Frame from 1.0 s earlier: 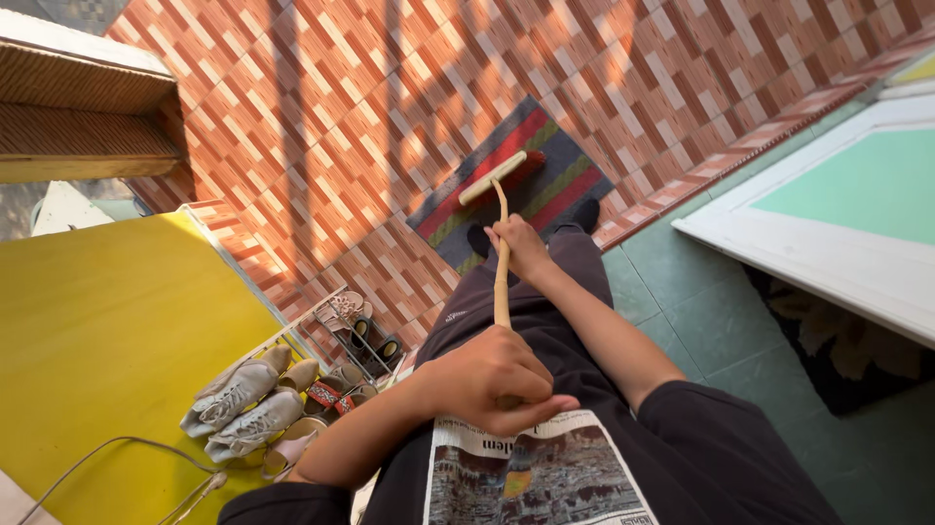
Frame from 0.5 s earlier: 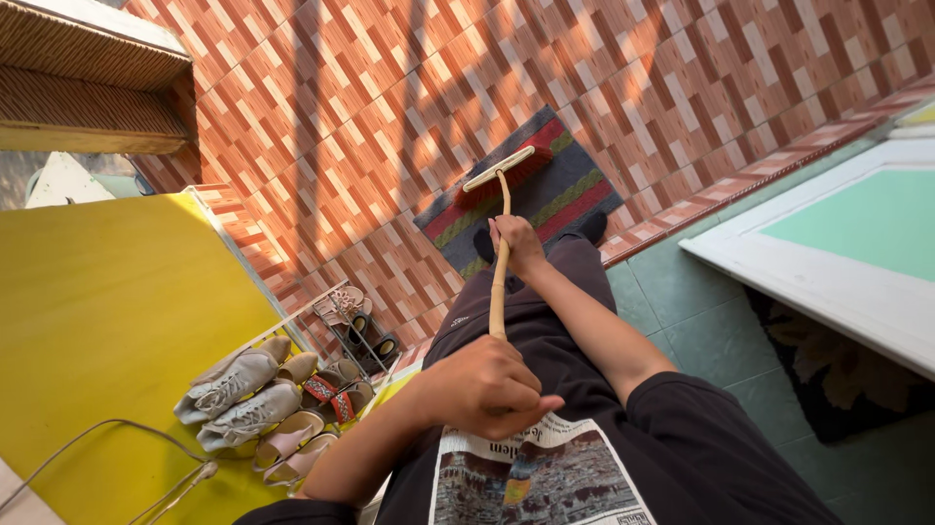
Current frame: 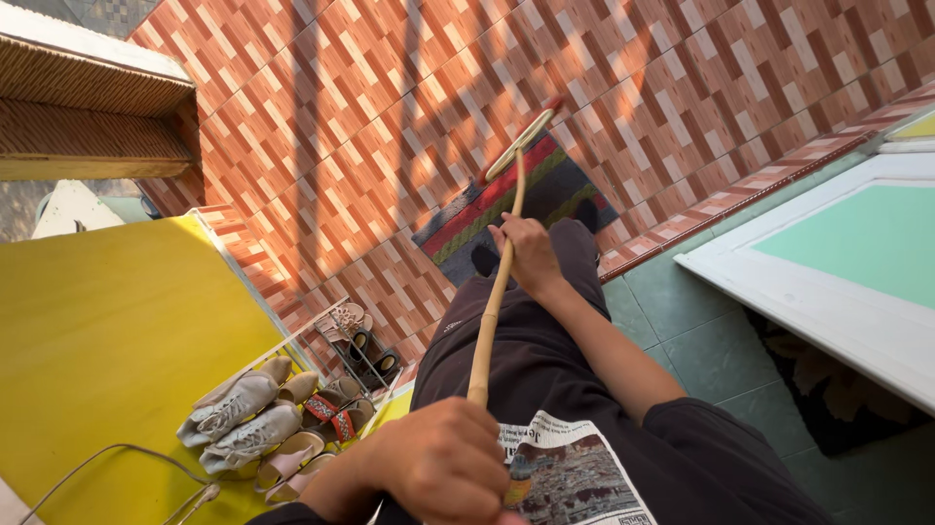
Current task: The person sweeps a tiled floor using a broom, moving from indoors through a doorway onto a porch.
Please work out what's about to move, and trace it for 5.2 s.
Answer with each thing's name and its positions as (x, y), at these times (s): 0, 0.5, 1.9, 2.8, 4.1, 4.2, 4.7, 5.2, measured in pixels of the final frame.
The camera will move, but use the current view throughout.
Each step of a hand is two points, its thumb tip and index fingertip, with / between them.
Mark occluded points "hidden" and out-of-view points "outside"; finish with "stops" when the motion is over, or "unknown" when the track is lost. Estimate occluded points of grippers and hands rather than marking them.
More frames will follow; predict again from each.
broom with wooden handle and red bristles: (508, 248) (708, 102) outside outside outside outside outside (21, 87)
left hand: (510, 521)/(444, 492) (699, 132)/(676, 161) (603, 34)/(572, 68) outside/(317, 19) outside outside outside outside
right hand: (491, 230)/(502, 235) (658, 140)/(668, 138) (480, 41)/(470, 51) outside outside outside (175, 18)/(167, 20) (144, 113)/(162, 96)

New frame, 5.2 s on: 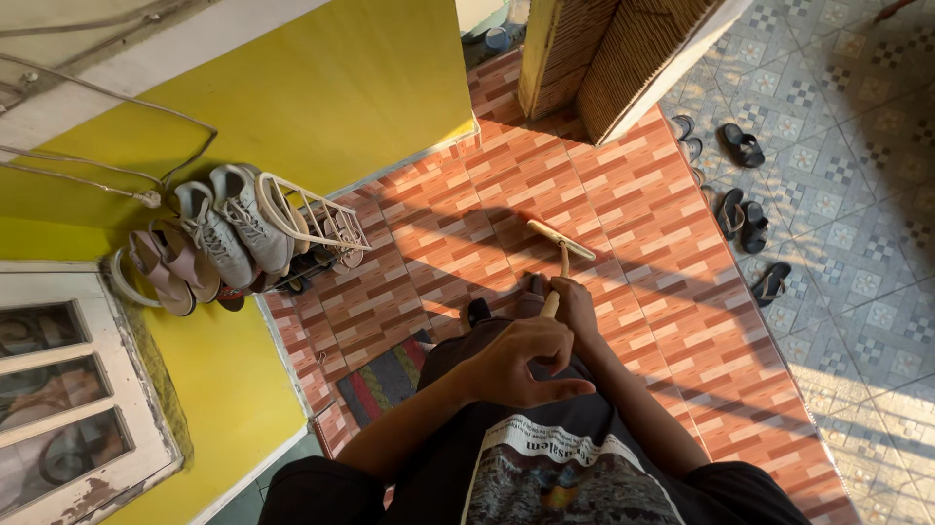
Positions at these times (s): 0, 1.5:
broom with wooden handle and red bristles: (562, 277) (514, 41)
left hand: (587, 391)/(540, 374) (612, 58)/(579, 83)
right hand: (541, 279)/(552, 298) (503, 117)/(495, 114)

